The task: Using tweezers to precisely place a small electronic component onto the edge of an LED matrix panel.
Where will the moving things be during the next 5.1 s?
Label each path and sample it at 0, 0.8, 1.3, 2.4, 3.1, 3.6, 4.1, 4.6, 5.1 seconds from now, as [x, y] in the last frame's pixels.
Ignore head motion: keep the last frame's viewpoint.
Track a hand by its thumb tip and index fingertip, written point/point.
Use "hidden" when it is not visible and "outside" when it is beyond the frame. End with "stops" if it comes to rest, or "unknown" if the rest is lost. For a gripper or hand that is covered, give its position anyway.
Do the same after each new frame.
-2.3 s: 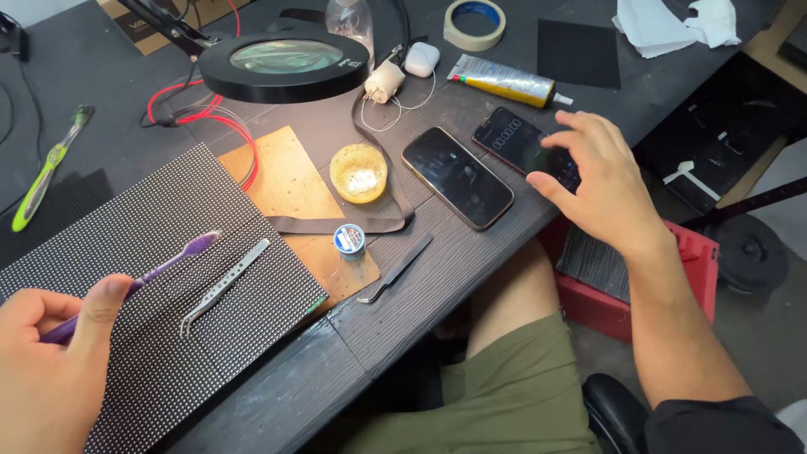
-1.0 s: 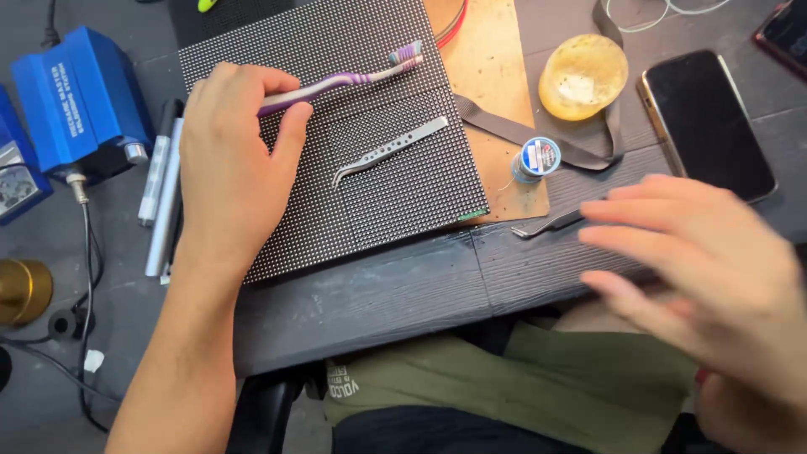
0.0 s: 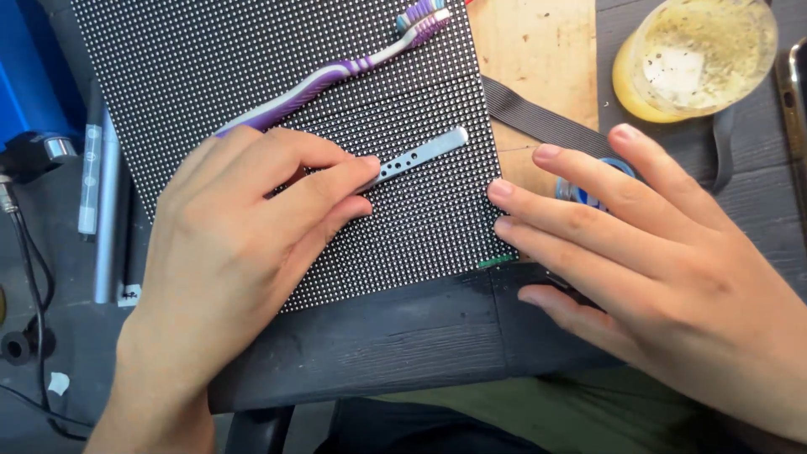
silver curved tweezers: [388, 169] [394, 301] [418, 253] [431, 181] [434, 221] [439, 228] [436, 233] [423, 247] [427, 267]
black LED matrix panel: [293, 126] [303, 138] [296, 142] [295, 135] [289, 135] stops
left hand: [367, 193]/[369, 169] [479, 307]/[488, 308] [515, 386]/[523, 371] [547, 150]/[576, 120] [541, 170]/[552, 161] [580, 203]/[591, 193] [550, 193]/[565, 184] [522, 188]/[538, 181] [534, 196]/[549, 187]
right hand: [520, 288]/[504, 226] [552, 289]/[533, 237] [567, 321]/[562, 241] [475, 322]/[419, 281] [705, 169]/[639, 151] unknown

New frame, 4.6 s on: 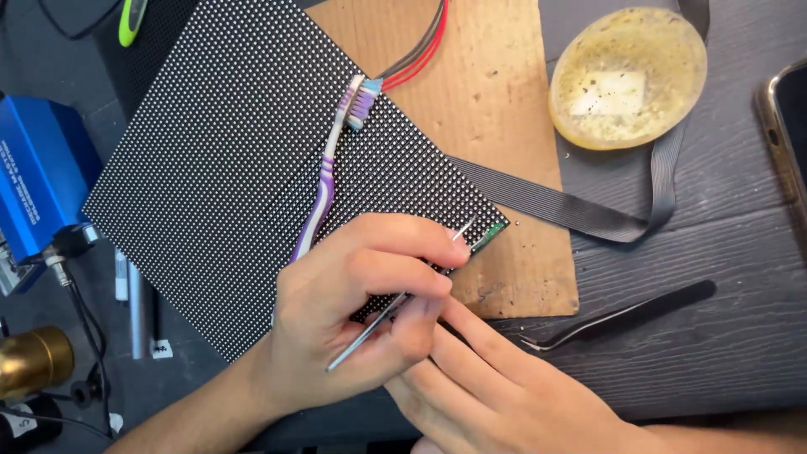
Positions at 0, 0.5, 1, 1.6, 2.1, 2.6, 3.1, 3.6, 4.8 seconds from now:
silver curved tweezers: [395, 305] [425, 302] [437, 301] [438, 303] [441, 301] [439, 295] [410, 273] [378, 372] [370, 324]
left hand: [434, 286]/[441, 285] [459, 283]/[469, 276] [477, 285]/[484, 273] [480, 283]/[486, 274] [479, 283]/[489, 273] [474, 283]/[480, 274] [422, 276]/[403, 254] [411, 372]/[377, 354] [409, 311]/[379, 317]
right hand: [417, 401]/[389, 352] [436, 357]/[406, 336] [443, 351]/[402, 323] [441, 351]/[403, 325] [442, 345]/[408, 316] [436, 355]/[407, 329] [438, 408]/[409, 390] [489, 313]/[524, 266] [701, 211]/[681, 194]

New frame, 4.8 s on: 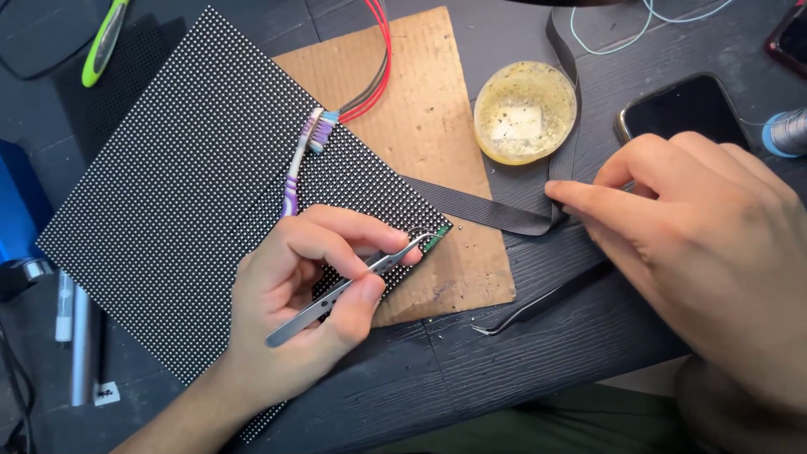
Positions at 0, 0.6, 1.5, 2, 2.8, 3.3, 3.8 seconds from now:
silver curved tweezers: [349, 285] [332, 293] [317, 303] [318, 306] [387, 265] [404, 260] [407, 257]
left hand: [378, 276]/[357, 276] [366, 284]/[343, 284] [355, 290]/[336, 290] [353, 293]/[342, 292] [407, 260]/[409, 254] [425, 260]/[424, 252] [427, 255]/[427, 251]
right hand: [574, 199]/[559, 188] [594, 198]/[542, 186] [604, 255]/[548, 235] outside/[443, 416] [404, 354]/[367, 327] [411, 341]/[385, 325] [408, 342]/[383, 320]

